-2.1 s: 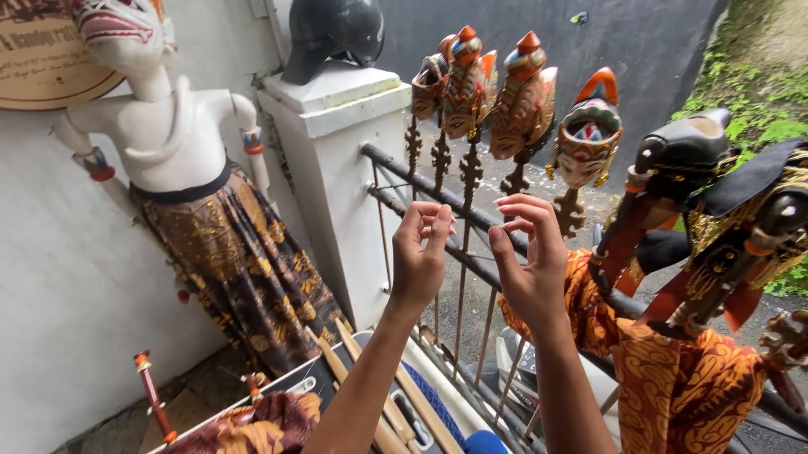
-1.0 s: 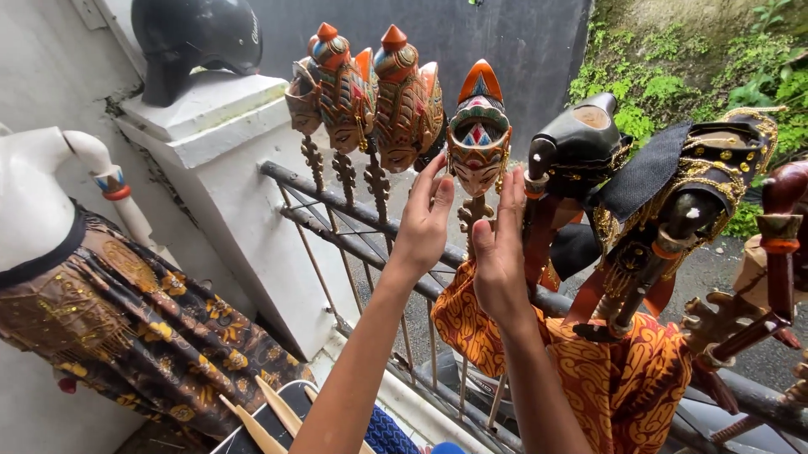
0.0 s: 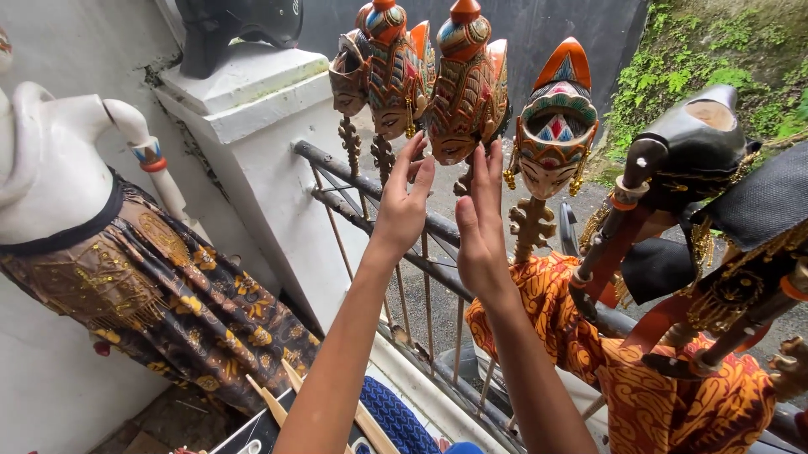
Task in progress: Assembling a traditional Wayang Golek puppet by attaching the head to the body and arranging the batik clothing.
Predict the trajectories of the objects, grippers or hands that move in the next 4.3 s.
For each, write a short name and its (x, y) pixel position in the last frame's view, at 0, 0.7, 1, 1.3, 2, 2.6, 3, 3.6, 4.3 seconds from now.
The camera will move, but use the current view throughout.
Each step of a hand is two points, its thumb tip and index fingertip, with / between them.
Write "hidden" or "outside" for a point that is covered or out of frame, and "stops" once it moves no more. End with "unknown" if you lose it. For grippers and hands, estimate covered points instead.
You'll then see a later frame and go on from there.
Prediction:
painted puppet head with orange-tipped crown: (465, 88) (461, 64) (449, 85) (388, 162) (87, 423) outside outside outside outside
left hand: (431, 157)/(422, 133) (456, 110)/(427, 74) (435, 140)/(403, 91) (370, 227)/(333, 175) outside outside outside outside outside
right hand: (463, 197)/(481, 145) (480, 164)/(488, 116) (494, 169)/(483, 105) (419, 226)/(436, 157) outside/(108, 370) outside outside outside outside

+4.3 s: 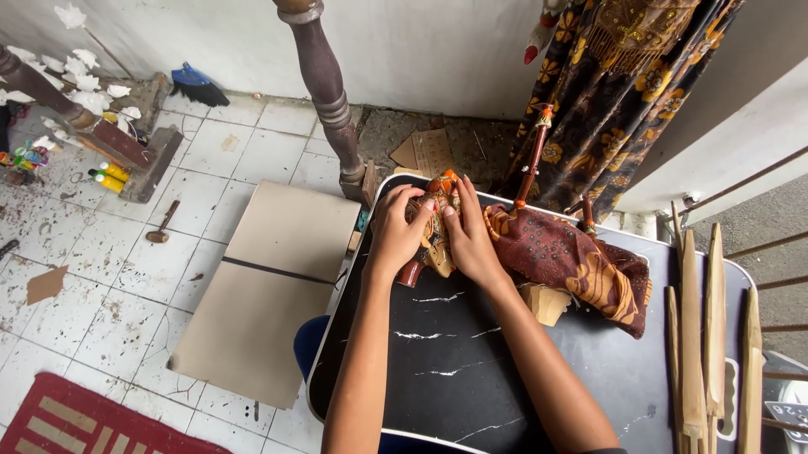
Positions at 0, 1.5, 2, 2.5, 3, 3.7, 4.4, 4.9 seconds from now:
long tapered wooden rod: (692, 353) (692, 353) (693, 405) (705, 380) (634, 310) (611, 315) stops
left hand: (433, 200)/(424, 192) (730, 267)/(733, 264) (711, 273)/(714, 264) (743, 248)/(749, 231) (634, 226)/(629, 214) (581, 296)/(580, 246) (586, 283)/(557, 234) (595, 282)/(566, 234)
right hand: (446, 207)/(458, 177) (760, 282)/(773, 259) (690, 287)/(705, 266) (735, 266)/(748, 242) (693, 214)/(715, 189) (660, 219)/(690, 193) (651, 236)/(685, 204) (662, 237)/(696, 201)

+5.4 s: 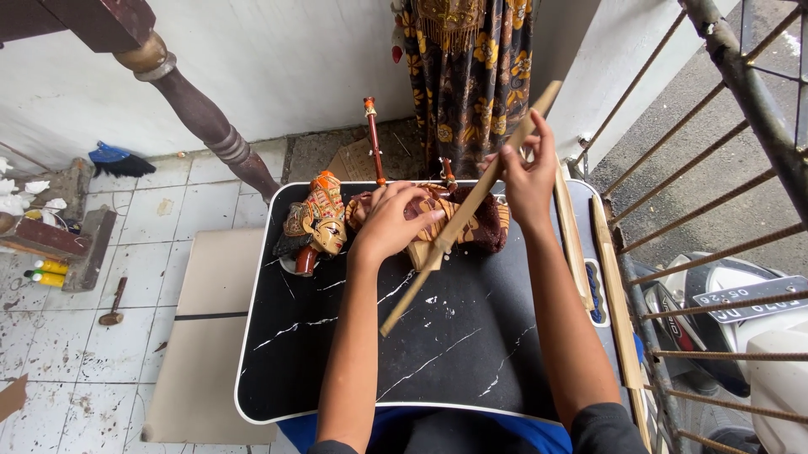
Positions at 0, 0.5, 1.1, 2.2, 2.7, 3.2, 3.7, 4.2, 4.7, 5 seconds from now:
puppet body in maroon batik cloth: (431, 218) (431, 217) (436, 219) (429, 218) (425, 219) (421, 213) (422, 206) (424, 169) (415, 156) (404, 142)
long tapered wooden rod: (470, 208) (504, 163) (508, 144) (487, 212) (477, 239) (474, 239) (472, 223) (472, 180) (454, 177) (451, 197)
left hand: (442, 213)/(427, 197) (415, 217)/(416, 205) (416, 196)/(419, 195) (429, 207)/(388, 183) (436, 237)/(387, 204) (440, 208)/(400, 212) (438, 202)/(411, 182) (442, 167)/(422, 137) (419, 152)/(397, 119) (397, 136)/(371, 114)
right hand: (509, 147)/(534, 110) (555, 133)/(585, 111) (519, 150)/(537, 115) (473, 203)/(470, 184) (455, 213)/(470, 209) (447, 195)/(455, 196) (445, 185)/(447, 181) (458, 149)/(461, 155) (445, 147)/(441, 148) (440, 150)/(445, 154)

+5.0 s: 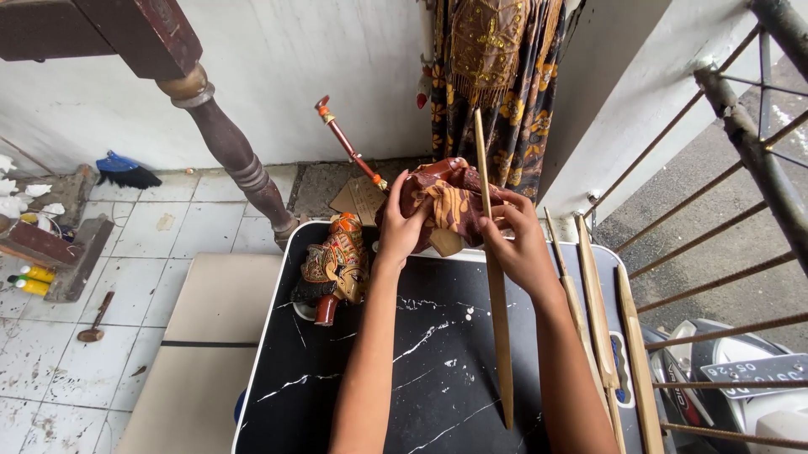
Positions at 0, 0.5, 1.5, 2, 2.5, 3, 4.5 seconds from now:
puppet body in maroon batik cloth: (442, 204) (428, 189) (405, 174) (410, 176) (449, 199) (438, 195) (444, 253)
long tapered wooden rod: (495, 271) (492, 322) (488, 343) (490, 347) (489, 345) (485, 335) (431, 372)
left hand: (435, 197)/(409, 171) (405, 182)/(378, 166) (375, 175)/(348, 171) (380, 178)/(354, 168) (421, 191)/(399, 165) (411, 188)/(385, 162) (451, 254)/(445, 221)
right hand: (482, 219)/(484, 221) (462, 250)/(453, 224) (461, 276)/(442, 262) (461, 275)/(441, 257) (446, 264)/(440, 257) (466, 297)/(467, 300) (455, 252)/(464, 222)

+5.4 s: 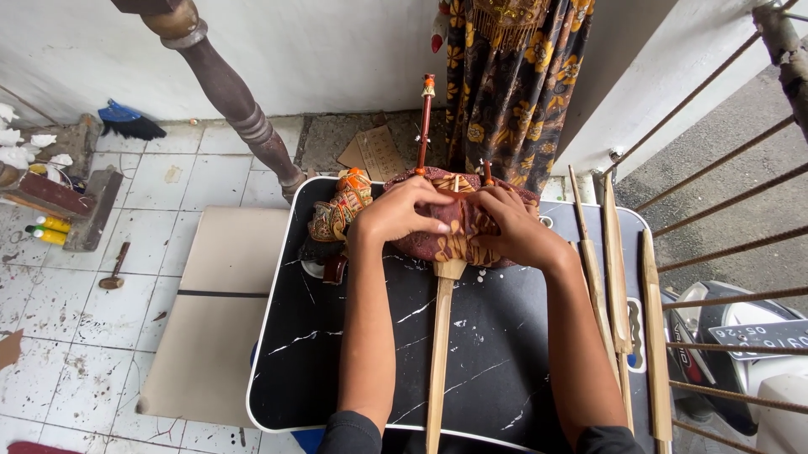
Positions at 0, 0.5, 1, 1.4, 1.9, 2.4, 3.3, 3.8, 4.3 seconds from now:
painted puppet head with orange-tipped crown: (338, 218) (338, 218) (347, 224) (342, 225) (345, 223) (346, 214) (446, 121) (464, 110) (467, 112)
left hand: (451, 231)/(450, 200) (441, 193)/(443, 178) (372, 223)/(348, 178) (363, 230)/(334, 178) (355, 212)/(333, 172) (373, 226)/(351, 159) (445, 149)/(423, 102) (463, 150)/(440, 104) (464, 152)/(436, 111)
right hand: (476, 241)/(469, 210) (461, 214)/(461, 189) (410, 207)/(408, 179) (374, 220)/(362, 199) (377, 228)/(364, 193) (391, 221)/(370, 182) (442, 189)/(475, 105) (462, 165)/(494, 97) (459, 165)/(499, 105)

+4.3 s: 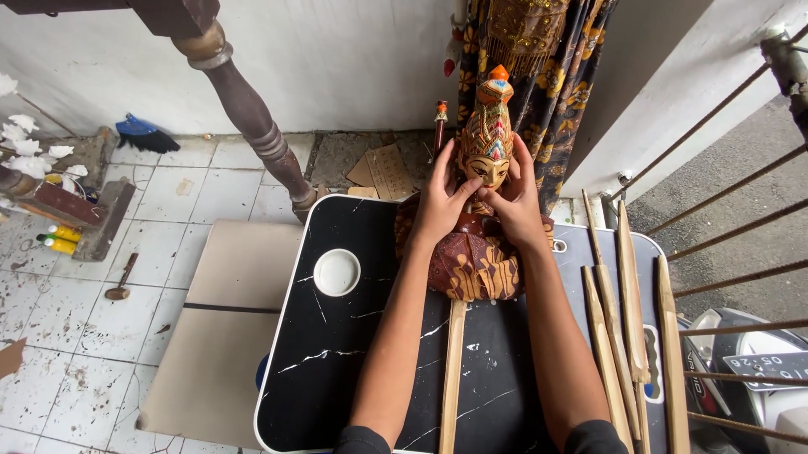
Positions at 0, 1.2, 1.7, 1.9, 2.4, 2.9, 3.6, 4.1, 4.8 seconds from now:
painted puppet head with orange-tipped crown: (487, 140) (481, 152) (483, 153) (484, 153) (486, 155) (484, 154) (489, 152) stops
left hand: (482, 178)/(454, 137) (468, 182)/(460, 160) (474, 188)/(466, 160) (472, 188)/(465, 161) (475, 190)/(471, 161) (473, 191)/(469, 159) (484, 187)/(484, 158) (469, 179)/(469, 156) (474, 180)/(479, 160)
right hand: (476, 190)/(517, 133) (473, 189)/(502, 137) (478, 187)/(504, 142) (478, 188)/(504, 142) (479, 185)/(503, 138) (479, 193)/(498, 142) (483, 178)/(506, 140) (481, 183)/(505, 144) (479, 181)/(503, 147)

